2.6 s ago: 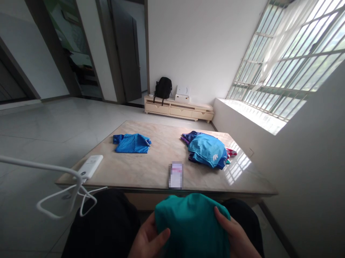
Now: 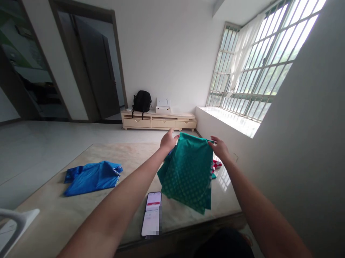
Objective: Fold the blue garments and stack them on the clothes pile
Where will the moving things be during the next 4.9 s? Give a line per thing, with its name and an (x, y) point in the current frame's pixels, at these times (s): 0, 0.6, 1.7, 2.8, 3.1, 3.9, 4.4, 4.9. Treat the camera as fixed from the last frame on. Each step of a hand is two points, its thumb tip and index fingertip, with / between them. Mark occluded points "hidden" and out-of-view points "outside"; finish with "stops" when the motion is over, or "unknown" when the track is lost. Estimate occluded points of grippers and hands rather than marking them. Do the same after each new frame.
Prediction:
blue garment with white print: (93, 178) (94, 178) (92, 207) (87, 217) (88, 214) (89, 207) (90, 215) outside
left hand: (180, 136)/(180, 132) (108, 184)/(106, 180) (85, 192)/(83, 192) (105, 200)/(106, 196) unknown
right hand: (210, 142)/(209, 139) (167, 202)/(162, 203) (163, 226)/(157, 224) (165, 217)/(160, 214) (166, 217)/(161, 215) (161, 222)/(157, 216) (163, 219)/(161, 213) outside

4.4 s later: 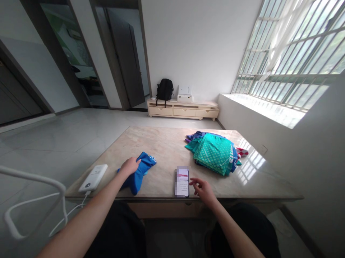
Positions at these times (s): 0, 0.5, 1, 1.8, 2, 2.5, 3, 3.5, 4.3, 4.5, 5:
blue garment with white print: (139, 171) (161, 245) (174, 223) (173, 228) (175, 228) (176, 226) (177, 233) (179, 219) (180, 213) (179, 216) (177, 217)
left hand: (144, 161)/(142, 162) (164, 246)/(162, 251) (172, 205)/(167, 213) (168, 204)/(168, 208) (174, 236)/(174, 227) (166, 208)/(165, 213) (174, 205)/(173, 211) (179, 227)/(181, 210) (148, 216)/(160, 206) (155, 211)/(161, 210) (155, 206)/(159, 206)
right hand: (192, 183)/(189, 180) outside (184, 241)/(185, 240) (172, 229)/(174, 234) (173, 223)/(175, 227) (192, 218)/(192, 215) (177, 217)/(179, 223) (186, 222)/(186, 224) (210, 210)/(200, 203) (206, 212)/(195, 205) (200, 208)/(197, 204)

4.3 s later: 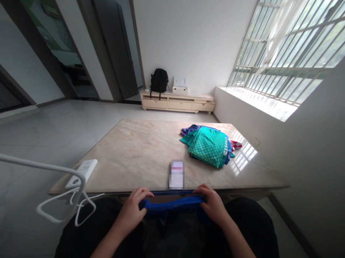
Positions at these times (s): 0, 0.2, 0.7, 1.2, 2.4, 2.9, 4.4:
blue garment with white print: (174, 206) (172, 209) (171, 211) (175, 209) (173, 224) (174, 224) (171, 225)
left hand: (141, 211)/(153, 201) (148, 206)/(154, 204) (148, 201)/(152, 201) (153, 205)/(154, 207) (173, 226)/(170, 227) (174, 219)/(171, 226) (165, 211)/(165, 214)
right hand: (203, 203)/(194, 196) (199, 204)/(189, 198) (193, 201)/(190, 197) (193, 197)/(194, 197) (172, 217)/(176, 217) (176, 206)/(177, 216) (168, 227)/(170, 223)

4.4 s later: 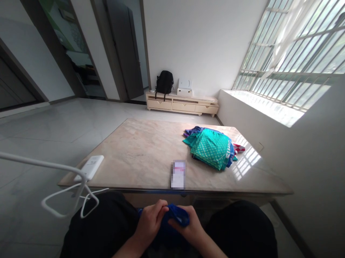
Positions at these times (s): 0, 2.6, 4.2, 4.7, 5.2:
blue garment with white print: (172, 221) (183, 229) (184, 228) (195, 216) (210, 199)
left hand: (167, 207)/(167, 210) (162, 210)/(175, 210) unknown
right hand: (169, 223)/(172, 220) (201, 214)/(200, 214) (198, 243)/(195, 211) unknown

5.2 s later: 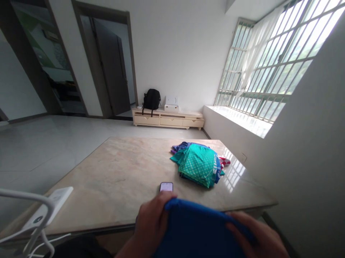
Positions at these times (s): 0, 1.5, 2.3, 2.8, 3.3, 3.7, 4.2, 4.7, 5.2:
teal patterned garment: (197, 163) (197, 163) (197, 163) (179, 155) (149, 153) (95, 174) (87, 180) stops
blue garment with white print: (197, 233) (199, 166) (199, 166) (197, 153) (167, 148) (125, 159) (121, 165) (124, 162) (124, 165)
multicolored clothes pile: (200, 162) (200, 162) (200, 162) (196, 154) (170, 150) (123, 160) (116, 164) stops
left hand: (169, 203)/(175, 196) (146, 209)/(149, 198) (145, 216)/(148, 199) (145, 225)/(150, 201) (150, 227)/(153, 203) (153, 228)/(152, 201) (145, 198)/(146, 192) (131, 172)/(130, 167) (119, 161)/(120, 166)

